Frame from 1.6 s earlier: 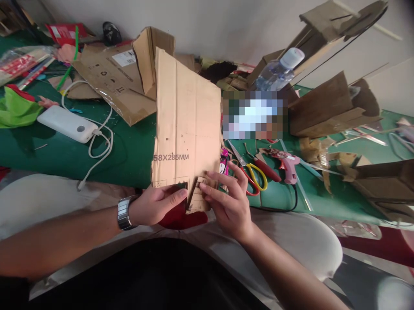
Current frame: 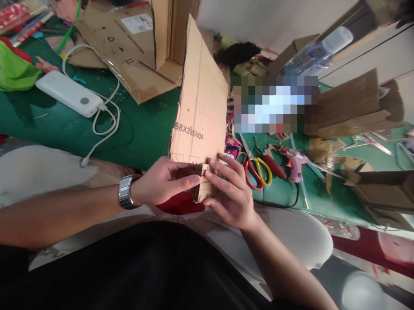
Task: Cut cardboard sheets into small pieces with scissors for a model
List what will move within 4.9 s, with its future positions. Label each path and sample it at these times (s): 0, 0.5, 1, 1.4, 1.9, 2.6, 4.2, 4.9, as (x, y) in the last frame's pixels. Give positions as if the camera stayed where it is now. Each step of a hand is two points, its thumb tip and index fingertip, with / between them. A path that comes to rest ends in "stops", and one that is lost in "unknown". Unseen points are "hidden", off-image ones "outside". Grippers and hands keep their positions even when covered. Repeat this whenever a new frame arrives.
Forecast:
large cardboard sheet printed 58X285MM: (201, 107) (199, 111) (201, 108) (200, 108) (202, 105) (205, 100) (163, 72) (151, 61)
small cardboard piece: (205, 183) (205, 184) (206, 183) (205, 183) (205, 184) (202, 179) (181, 164) (172, 157)
scissors with red and yellow handles: (254, 164) (254, 164) (254, 164) (254, 164) (254, 164) hidden (254, 163) (249, 174)
left hand: (204, 179)/(206, 179) (204, 179)/(202, 183) (206, 180)/(202, 184) (205, 180)/(202, 185) (207, 180)/(208, 181) (199, 181)/(187, 187) (194, 157)/(187, 168) (184, 145)/(179, 146)
right hand: (203, 201)/(206, 170) (203, 202)/(205, 170) (204, 202)/(205, 170) (204, 202)/(205, 171) (203, 202)/(206, 170) (229, 184)/(248, 145) (257, 168)/(260, 155) unknown

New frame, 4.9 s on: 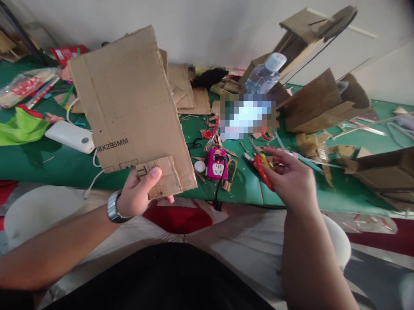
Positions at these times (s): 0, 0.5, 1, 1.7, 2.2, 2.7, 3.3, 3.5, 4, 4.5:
large cardboard sheet printed 58X285MM: (129, 108) (123, 108) (111, 101) (138, 120) (138, 121) (135, 116) (137, 121) stops
small cardboard piece: (159, 177) (156, 171) (154, 166) (165, 172) stops
scissors with red and yellow handles: (236, 181) (223, 201) (202, 218) (200, 213) (198, 211) (200, 210) (198, 210) (198, 209) stops
left hand: (165, 166)/(166, 166) (164, 158)/(165, 168) (161, 153)/(164, 160) (175, 163)/(171, 177) (173, 163)/(174, 174) (173, 161)/(172, 173) stops

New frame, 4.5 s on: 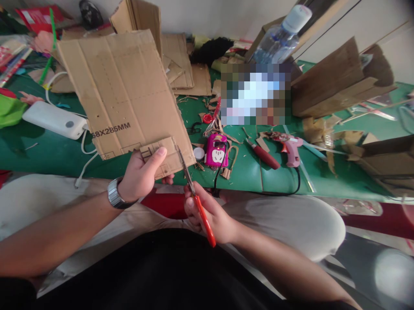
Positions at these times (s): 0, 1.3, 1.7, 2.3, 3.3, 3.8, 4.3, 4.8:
large cardboard sheet printed 58X285MM: (125, 98) (130, 101) (131, 103) (117, 88) (120, 89) (127, 90) (109, 76) (113, 84)
small cardboard piece: (161, 158) (165, 164) (166, 164) (160, 159) (162, 163) (157, 162) (147, 157) (162, 169)
scissors with red and yellow handles: (195, 195) (198, 192) (196, 190) (194, 188) (197, 190) (195, 200) (194, 203) (201, 201)
left hand: (172, 147)/(169, 160) (176, 154)/(175, 169) (176, 155)/(174, 169) (169, 147)/(168, 157) (173, 153)/(172, 162) (164, 147)/(165, 155) (155, 145)/(158, 152) (170, 159)/(172, 169)

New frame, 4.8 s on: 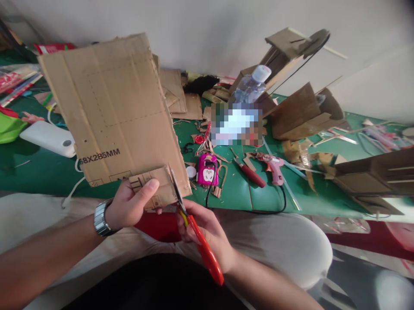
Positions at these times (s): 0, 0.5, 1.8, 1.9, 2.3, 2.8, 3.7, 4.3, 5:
large cardboard sheet printed 58X285MM: (115, 114) (101, 100) (125, 121) (125, 122) (120, 113) (112, 112) (167, 144) (165, 145) (171, 158)
small cardboard piece: (153, 189) (152, 187) (154, 182) (154, 182) (153, 184) (152, 188) (158, 197) (136, 184) (143, 190)
scissors with red and yellow handles: (190, 220) (189, 217) (184, 209) (184, 210) (186, 213) (185, 219) (216, 199) (223, 226) (214, 223)
left hand: (161, 179)/(163, 188) (159, 179)/(165, 180) (164, 172)/(164, 181) (164, 171)/(165, 179) (163, 175)/(165, 186) (159, 174)/(162, 183) (168, 186)/(165, 198) (151, 177)/(141, 182) (157, 187)/(148, 193)
right hand: (187, 228)/(172, 207) (187, 224)/(176, 202) (175, 213)/(167, 202) (174, 212)/(167, 203) (175, 221)/(172, 204) (171, 238)/(174, 217) (207, 208)/(204, 200) (230, 243)/(208, 233) (215, 232)/(199, 228)

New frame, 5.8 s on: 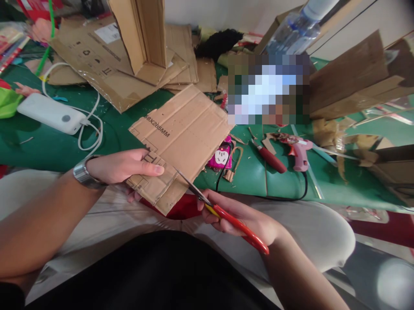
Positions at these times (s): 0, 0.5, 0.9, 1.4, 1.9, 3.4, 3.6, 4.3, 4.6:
large cardboard sheet printed 58X285MM: (182, 140) (183, 141) (184, 141) (182, 139) (186, 143) (181, 134) (174, 119) (173, 138) (175, 142)
small cardboard piece: (152, 178) (152, 180) (151, 181) (149, 182) (151, 183) (149, 175) (153, 162) (179, 173) (180, 175)
scissors with red and yellow handles: (217, 209) (213, 209) (211, 210) (208, 211) (211, 210) (218, 208) (228, 200) (221, 183) (218, 182)
right hand: (219, 223)/(200, 213) (206, 216)/(199, 213) (210, 222)/(200, 214) (202, 222)/(201, 216) (207, 224)/(204, 217) (219, 220)/(211, 211) (228, 223)/(219, 205) (191, 193)/(216, 176) (189, 191)/(212, 176)

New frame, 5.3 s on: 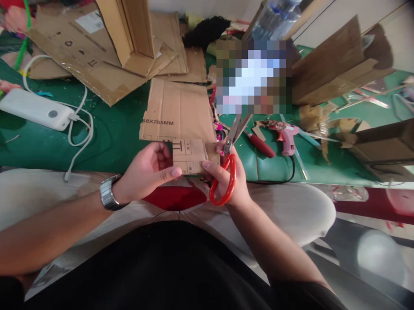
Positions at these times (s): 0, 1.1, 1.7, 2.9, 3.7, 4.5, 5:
large cardboard sheet printed 58X285MM: (179, 121) (178, 117) (173, 108) (174, 94) (185, 80) (172, 104) (184, 104)
small cardboard piece: (190, 157) (191, 157) (192, 159) (192, 159) (188, 161) (174, 160) (182, 174)
scissors with red and yellow handles: (228, 157) (229, 158) (225, 161) (224, 161) (220, 166) (226, 164) (222, 168)
left hand: (186, 168)/(170, 158) (184, 184)/(177, 149) (184, 184)/(179, 148) (186, 183)/(186, 140) (181, 168)/(175, 154) (175, 155)/(178, 151) (188, 176)/(188, 164)
right hand: (200, 161)/(217, 155) (202, 162)/(214, 154) (201, 165)/(207, 150) (197, 170)/(207, 148) (194, 171)/(207, 153) (199, 173)/(212, 164) (191, 177)/(201, 154)

